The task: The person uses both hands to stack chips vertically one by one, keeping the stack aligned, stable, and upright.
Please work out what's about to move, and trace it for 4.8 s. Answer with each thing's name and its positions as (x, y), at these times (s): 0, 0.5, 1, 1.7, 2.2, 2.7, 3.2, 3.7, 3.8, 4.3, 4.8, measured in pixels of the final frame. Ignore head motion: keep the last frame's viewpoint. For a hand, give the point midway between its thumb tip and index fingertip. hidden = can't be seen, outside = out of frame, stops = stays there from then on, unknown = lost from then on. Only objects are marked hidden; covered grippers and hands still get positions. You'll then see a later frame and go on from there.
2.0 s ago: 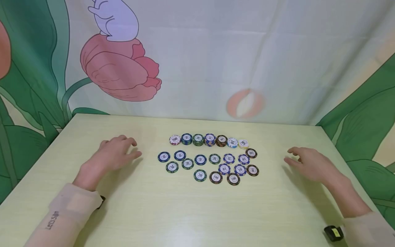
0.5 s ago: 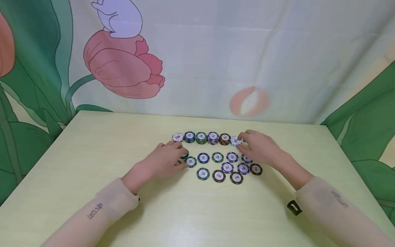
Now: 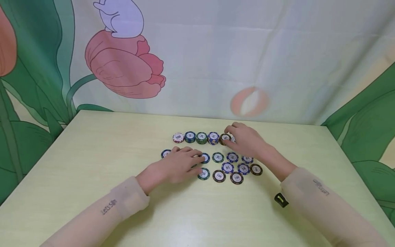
blue poker chip: (205, 158) (200, 155) (194, 154) (190, 154) (188, 154) (188, 155) (188, 156) (186, 155) (186, 156) (186, 154) (186, 143)
left hand: (199, 159) (196, 159) (191, 158) (187, 159) (184, 159) (183, 153) (183, 152) (182, 153) (182, 154) (181, 152) (182, 143)
right hand: (217, 135) (208, 135) (201, 135) (195, 136) (194, 136) (193, 137) stops

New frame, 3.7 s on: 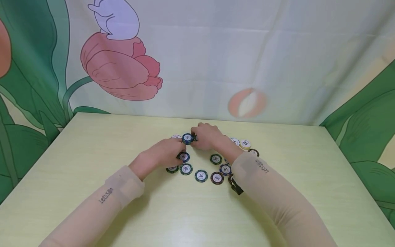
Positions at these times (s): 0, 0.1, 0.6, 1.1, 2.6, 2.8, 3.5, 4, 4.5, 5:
blue poker chip: (184, 157) (184, 157) (183, 156) (184, 145) (187, 138) stops
left hand: (180, 155) (180, 156) (179, 154) (180, 145) (182, 139) (183, 138) (183, 137) (183, 137) (172, 147) (171, 151)

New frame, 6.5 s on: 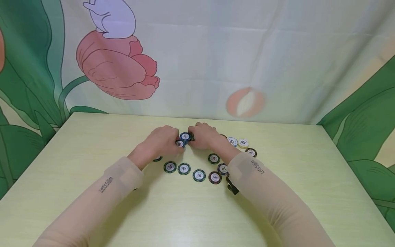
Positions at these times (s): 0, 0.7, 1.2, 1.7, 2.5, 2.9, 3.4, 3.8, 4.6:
blue poker chip: (180, 144) (185, 137) stops
blue poker chip: (157, 158) (157, 158) (157, 158) (157, 158) (157, 158) (157, 158) (156, 156) (158, 154) (163, 150)
left hand: (177, 144) (180, 138) (179, 138) (180, 137) (180, 136) (173, 137) (159, 148) (159, 150) (162, 149)

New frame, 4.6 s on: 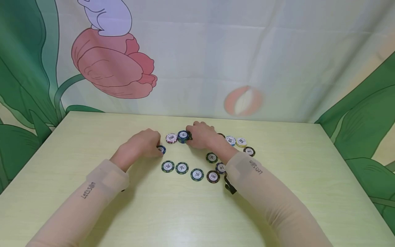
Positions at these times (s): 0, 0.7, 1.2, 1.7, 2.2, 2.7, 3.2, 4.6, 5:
blue poker chip: (160, 150) (167, 145) (174, 137) (179, 136) (181, 135) stops
left hand: (160, 149) (165, 145) (173, 138) (178, 138) (178, 135) (177, 137) (177, 136) (181, 149) (191, 158)

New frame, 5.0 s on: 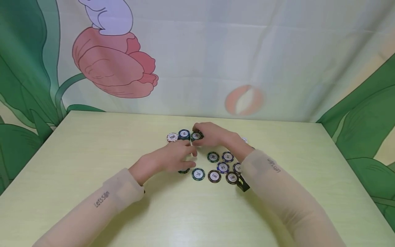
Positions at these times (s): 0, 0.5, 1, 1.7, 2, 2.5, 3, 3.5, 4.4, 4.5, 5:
green poker chip: (213, 157) (213, 157) (201, 157) (193, 157) (193, 157) (194, 157) (193, 157) (192, 145) (196, 137) stops
left hand: (192, 157) (202, 163) (194, 164) (187, 158) (188, 156) (187, 157) (186, 156) (187, 145) (190, 138) stops

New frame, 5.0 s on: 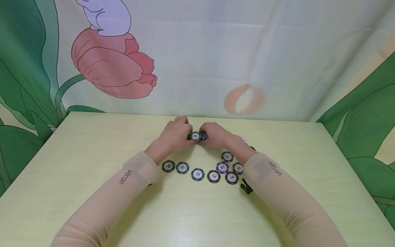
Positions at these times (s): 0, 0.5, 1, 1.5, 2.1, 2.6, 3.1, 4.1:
green poker chip: (197, 174) (197, 174) (197, 174) (197, 175) (195, 166) (192, 156) (192, 155) (193, 144)
left hand: (188, 137) (189, 137) (191, 140) (192, 161) (189, 161) (187, 152) (187, 155) (189, 143)

